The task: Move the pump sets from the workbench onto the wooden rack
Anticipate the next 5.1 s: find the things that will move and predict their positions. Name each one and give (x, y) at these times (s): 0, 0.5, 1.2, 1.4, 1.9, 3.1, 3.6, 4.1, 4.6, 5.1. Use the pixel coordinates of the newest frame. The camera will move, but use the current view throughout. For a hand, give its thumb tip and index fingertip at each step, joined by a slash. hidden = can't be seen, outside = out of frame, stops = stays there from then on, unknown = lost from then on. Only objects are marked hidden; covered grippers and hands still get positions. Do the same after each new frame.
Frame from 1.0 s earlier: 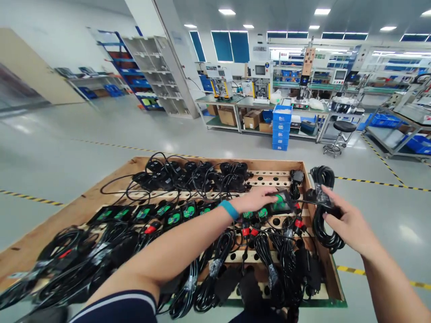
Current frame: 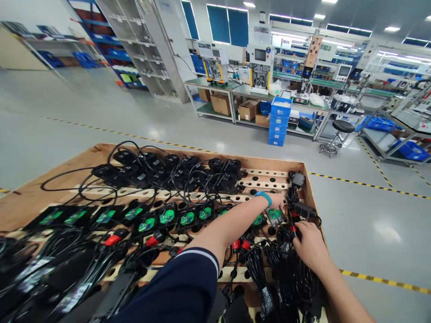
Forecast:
black power adapter with cord and red connector: (304, 210) (304, 210) (302, 209) (321, 203) (347, 159) (284, 183) (284, 175) (276, 178) stops
left hand: (277, 208)/(282, 210) (264, 233)/(257, 208) (277, 228)/(276, 211) (274, 229)/(275, 213) (269, 229)/(274, 217) (268, 233)/(270, 221) (268, 233)/(268, 223) (266, 234)/(270, 223) (253, 237)/(250, 221) (213, 232)/(206, 205)
right hand: (297, 234)/(294, 223) (271, 220)/(277, 212) (302, 216)/(307, 211) (316, 211)/(321, 209) (337, 155)/(343, 159) (278, 201)/(282, 184) (277, 181)/(282, 179) (270, 194)/(276, 180) (264, 201)/(268, 191) (219, 229)/(227, 207)

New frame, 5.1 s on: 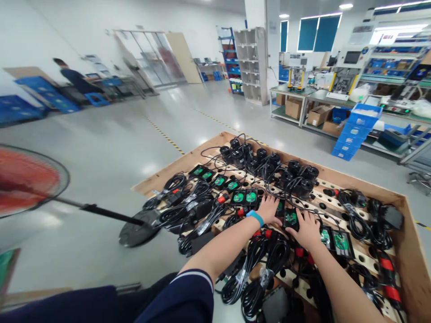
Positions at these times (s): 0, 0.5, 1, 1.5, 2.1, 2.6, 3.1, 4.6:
pump set with green circuit box: (232, 186) (232, 186) (228, 185) (228, 185) (226, 188) (217, 182) (216, 184) (225, 188)
pump set with green circuit box: (238, 197) (238, 197) (238, 197) (237, 199) (240, 200) (227, 192) (227, 192) (232, 194)
pump set with green circuit box: (251, 197) (251, 197) (251, 197) (251, 197) (250, 199) (238, 197) (235, 194) (241, 197)
pump set with green circuit box: (277, 208) (275, 219) (272, 215) stops
left hand: (281, 226)/(279, 199) (273, 234)/(280, 209) (232, 205)/(239, 182) (233, 205)/(233, 187) (235, 205)/(237, 188) (216, 194)/(227, 174) (208, 191)/(223, 177) (231, 205)/(244, 188)
right hand: (288, 227)/(297, 208) (285, 233)/(296, 216) (284, 222)/(294, 215) (249, 212)/(252, 201) (240, 208)/(243, 189) (242, 212)/(244, 189) (236, 203)/(245, 189) (242, 208)/(249, 193)

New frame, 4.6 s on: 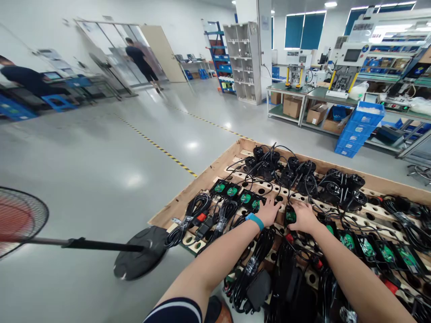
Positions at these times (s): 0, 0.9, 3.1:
pump set with green circuit box: (271, 211) (272, 212) (321, 241)
pump set with green circuit box: (290, 215) (286, 218) (333, 244)
left hand: (273, 223)/(282, 202) (279, 227)/(288, 208) outside
right hand: (289, 227)/(291, 207) (280, 226)/(288, 207) outside

